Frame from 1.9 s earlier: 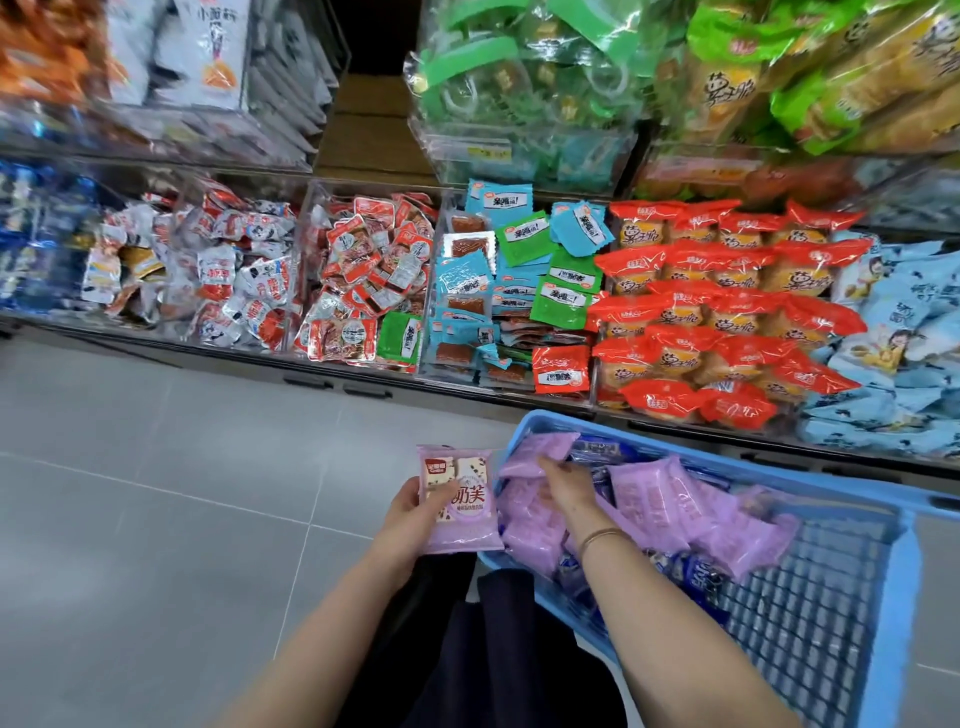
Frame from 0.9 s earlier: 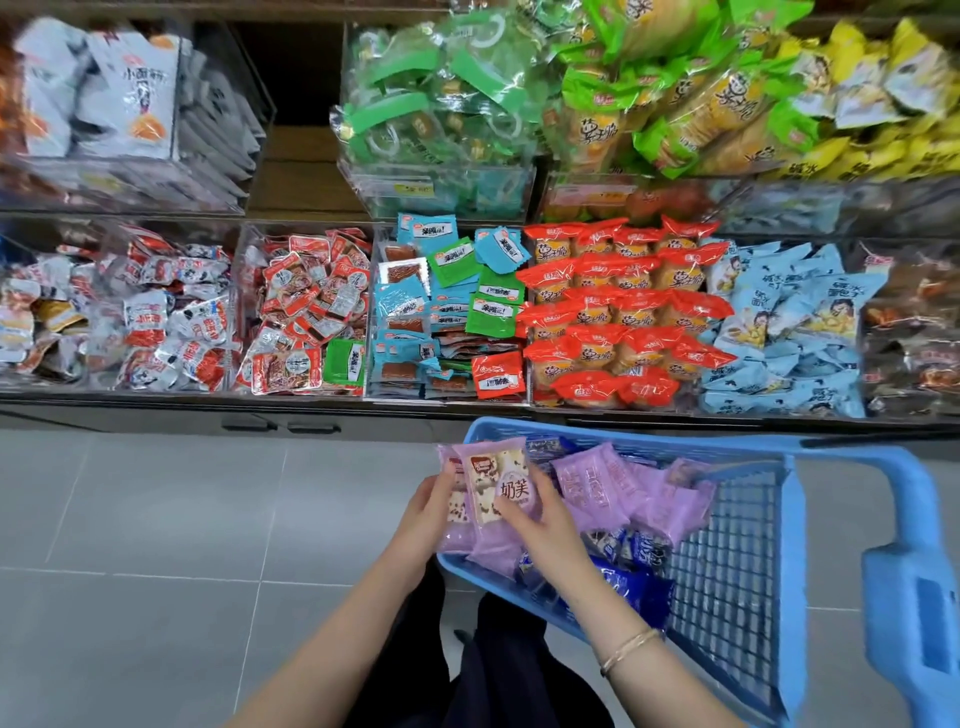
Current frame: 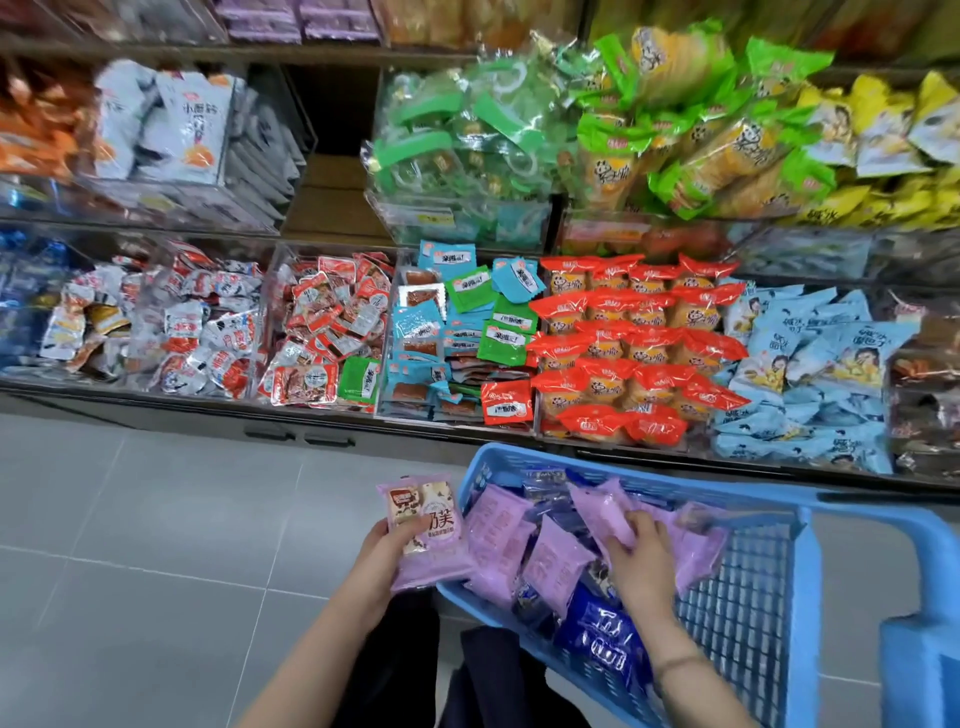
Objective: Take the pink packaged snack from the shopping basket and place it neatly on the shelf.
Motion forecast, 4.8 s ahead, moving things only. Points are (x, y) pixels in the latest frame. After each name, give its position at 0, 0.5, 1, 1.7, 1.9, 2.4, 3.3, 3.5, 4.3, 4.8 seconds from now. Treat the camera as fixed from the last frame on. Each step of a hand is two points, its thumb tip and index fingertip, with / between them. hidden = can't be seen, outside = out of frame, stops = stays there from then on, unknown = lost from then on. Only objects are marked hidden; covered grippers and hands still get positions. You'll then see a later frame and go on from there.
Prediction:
pink snack packet: (603, 510) (343, 503) (212, 463) (253, 136) (280, 24) outside outside stops
pink snack packet: (426, 530) (281, 489) (93, 420) (84, 111) (36, 21) outside outside outside outside outside
left hand: (430, 526)/(431, 519) (331, 484)/(368, 484) (160, 432)/(219, 404) (139, 139)/(173, 146) (92, 54)/(127, 64) outside outside outside outside outside
right hand: (610, 533)/(619, 514) (389, 531)/(378, 503) (216, 460)/(280, 403) (297, 162)/(287, 173) (311, 53)/(304, 56) outside outside outside outside outside

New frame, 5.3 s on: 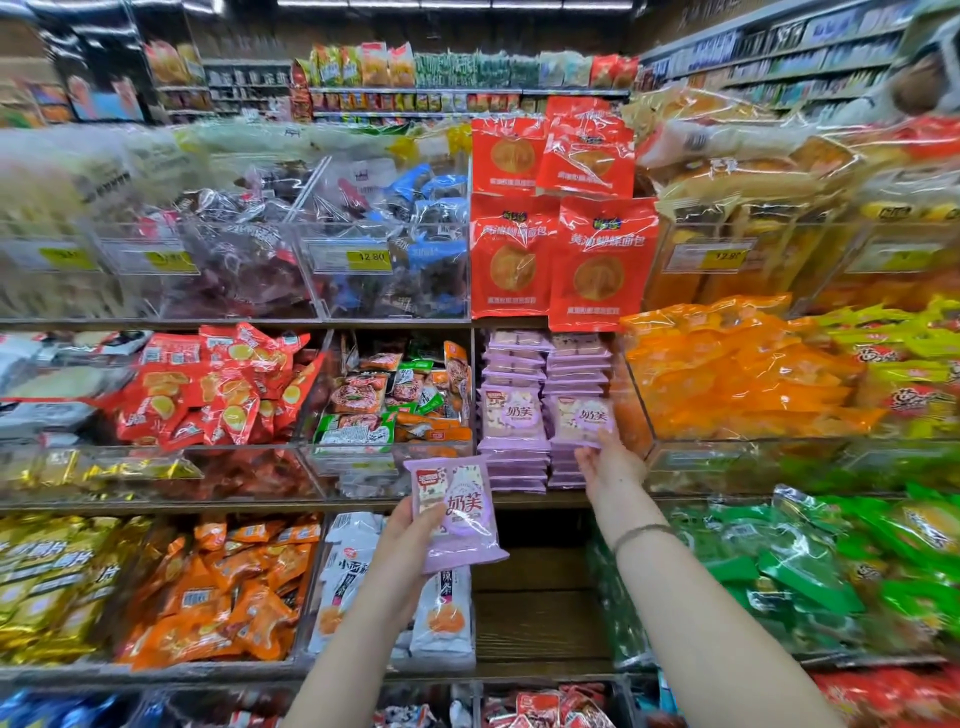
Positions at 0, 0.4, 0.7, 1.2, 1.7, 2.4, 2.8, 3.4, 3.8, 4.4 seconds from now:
pink snack packet: (454, 510) (466, 511) (481, 503) (513, 461) (511, 401) (512, 398) (512, 398) hidden hidden hidden
left hand: (443, 502)/(446, 489) (454, 502)/(459, 488) (467, 494)/(472, 482) (504, 454)/(512, 450) (468, 447)/(453, 452) (509, 568)/(498, 544) outside outside outside outside
right hand: (590, 429)/(593, 433) (599, 464)/(602, 468) (573, 444)/(567, 459) (536, 477)/(531, 476) (533, 401)/(539, 391) (589, 543)/(581, 532) outside outside outside outside

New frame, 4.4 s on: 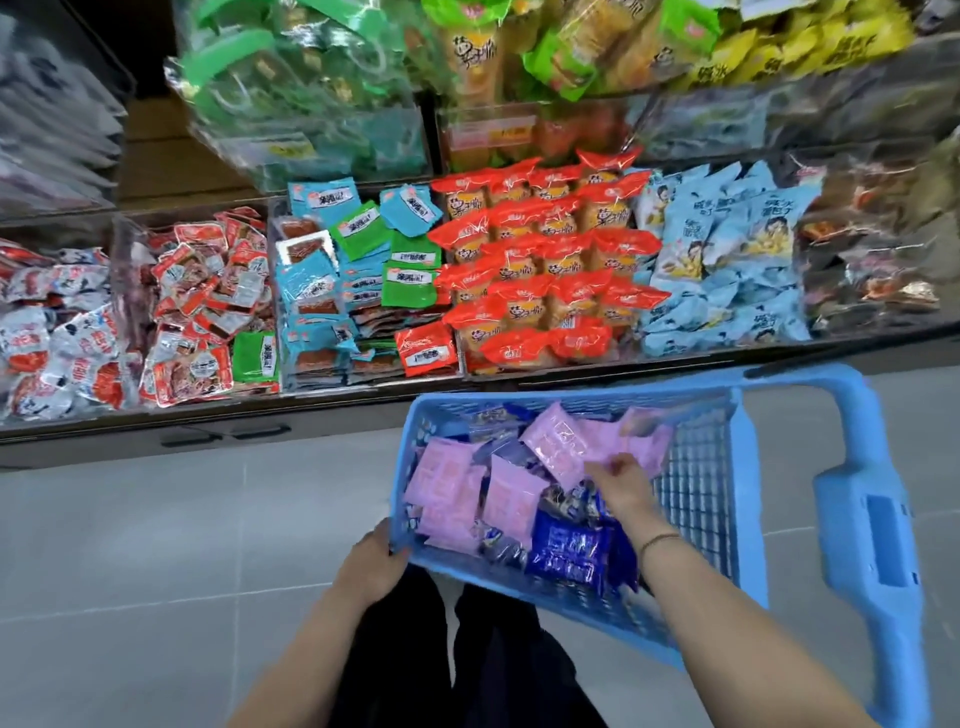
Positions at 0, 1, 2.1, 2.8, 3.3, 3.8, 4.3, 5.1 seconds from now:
pink snack packet: (562, 443) (489, 486) (369, 522) (399, 497) hidden hidden hidden hidden
pink snack packet: (513, 498) hidden (513, 499) (438, 471) (449, 481) (412, 497) (409, 501) (130, 486)
pink snack packet: (630, 447) (630, 447) (630, 447) (630, 447) (630, 447) (614, 455) (618, 457) (102, 480)
left hand: (405, 546)/(397, 527) (492, 464)/(515, 462) (379, 509)/(387, 497) (419, 469)/(426, 453) (462, 464)/(463, 450) (412, 492)/(425, 474) (410, 493)/(423, 477) (97, 496)/(166, 455)
right hand: (581, 463)/(595, 468) (487, 508)/(501, 480) (522, 508)/(526, 506) (455, 485)/(443, 488) (449, 489)/(456, 448) (621, 471)/(615, 474) (625, 469)/(626, 464) (182, 479)/(173, 459)

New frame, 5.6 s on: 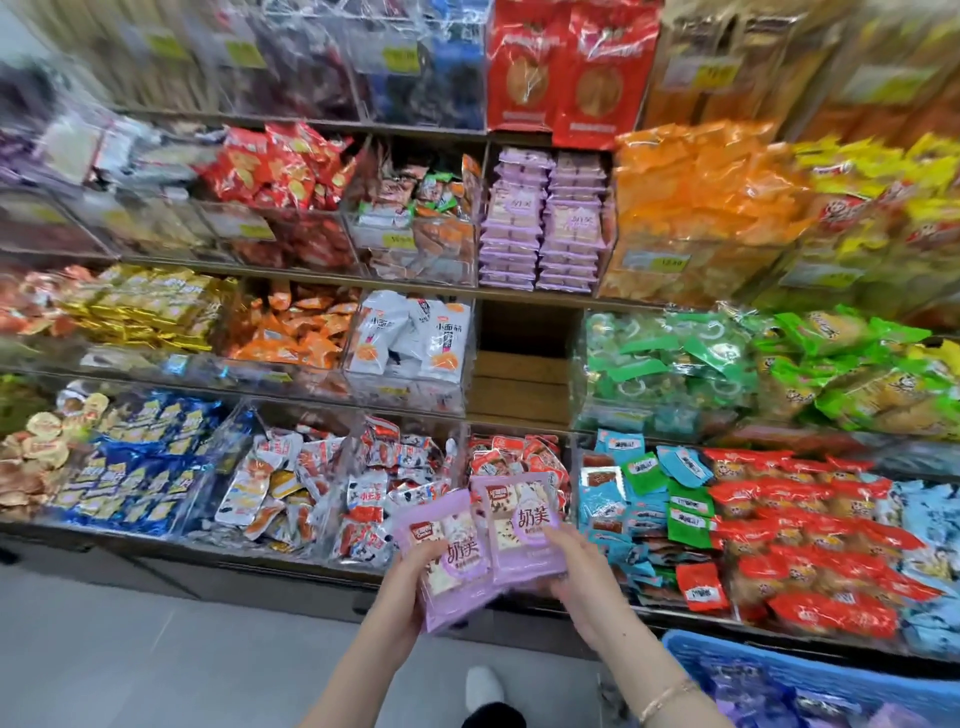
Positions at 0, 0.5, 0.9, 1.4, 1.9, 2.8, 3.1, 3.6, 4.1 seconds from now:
pink snack packet: hidden hidden hidden hidden hidden hidden (454, 286) (454, 275) (519, 228)
pink snack packet: (446, 555) (439, 352) (448, 298) (458, 279) (461, 273) (493, 249) (524, 175) (510, 181) (510, 168)
pink snack packet: (519, 527) (551, 273) (571, 195) (566, 201) (565, 192) (560, 167) stops
left hand: (455, 557)/(465, 547) (437, 352)/(450, 349) (447, 299)/(462, 300) (458, 278)/(473, 286) (469, 271)/(477, 281) (467, 235)/(485, 266) (448, 261)/(462, 261) (439, 258)/(453, 251) (469, 230)/(476, 246)
right hand: (538, 535)/(530, 532) (569, 288)/(567, 286) (585, 210)/(588, 215) (561, 243)/(561, 260) (567, 234)/(557, 258) (500, 262)/(500, 261) (548, 188)/(543, 186) (521, 187)/(536, 187) (523, 222)/(519, 221)

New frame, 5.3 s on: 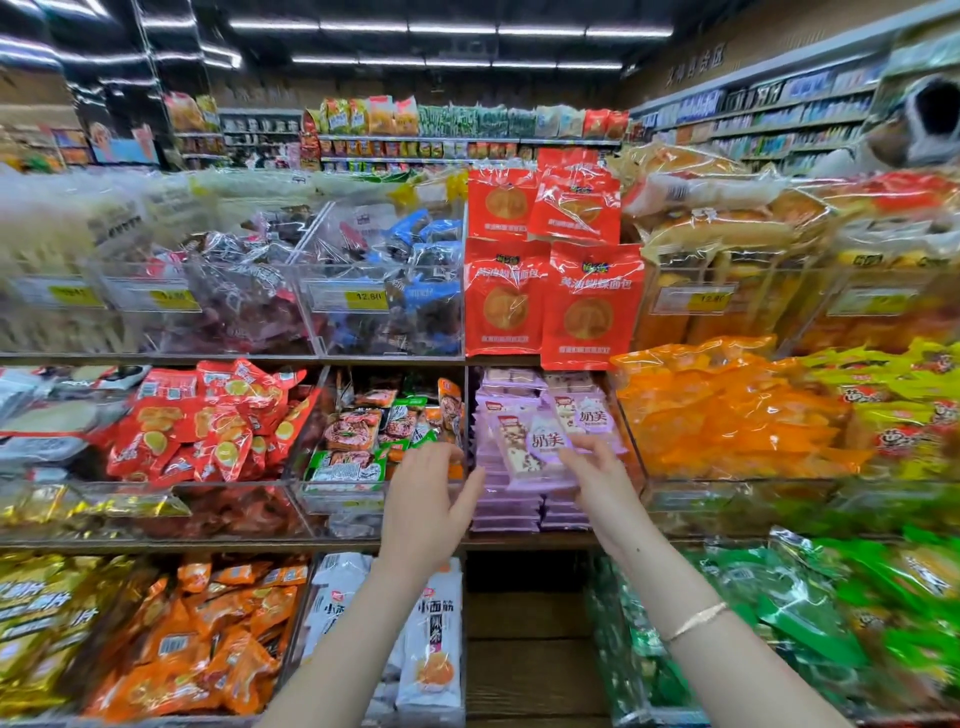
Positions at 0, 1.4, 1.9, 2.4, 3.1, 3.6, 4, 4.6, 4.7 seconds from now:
pink snack packet: (531, 446) (504, 416) (507, 417) (507, 417) hidden hidden hidden hidden hidden
left hand: (484, 465)/(470, 460) (473, 497)/(450, 492) (484, 594)/(483, 586) outside outside outside outside outside outside
right hand: (559, 442)/(558, 436) (505, 477)/(490, 404) (560, 543)/(559, 514) outside outside outside outside outside outside

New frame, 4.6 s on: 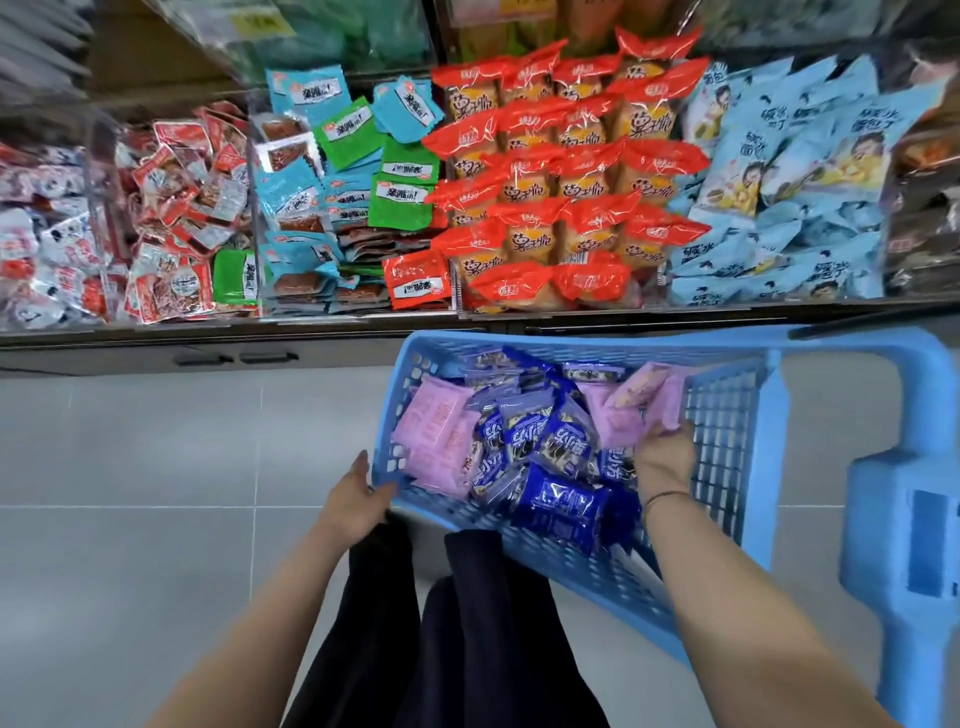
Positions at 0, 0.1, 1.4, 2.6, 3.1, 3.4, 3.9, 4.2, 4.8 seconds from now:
pink snack packet: (665, 405) (656, 405) (450, 462) (495, 511) hidden hidden hidden hidden hidden
pink snack packet: (638, 386) (638, 386) (659, 388) (527, 467) (443, 466) (398, 481) (330, 468) (172, 484) outside
pink snack packet: (610, 417) (610, 417) (610, 417) (610, 417) (612, 412) (608, 411) (610, 418) (515, 435) (141, 371)
left hand: (394, 484)/(368, 454) (412, 469)/(389, 440) (440, 454)/(445, 437) (550, 463)/(526, 434) (456, 483)/(444, 446) (413, 496)/(404, 463) (333, 490)/(334, 453) (173, 503)/(183, 463) outside
right hand: (662, 428)/(668, 428) (656, 433)/(654, 436) (647, 394)/(671, 383) (523, 487)/(524, 390) (626, 460)/(621, 406) (615, 439)/(613, 389) (615, 437)/(619, 444) (525, 434)/(511, 417) (94, 443)/(85, 382)

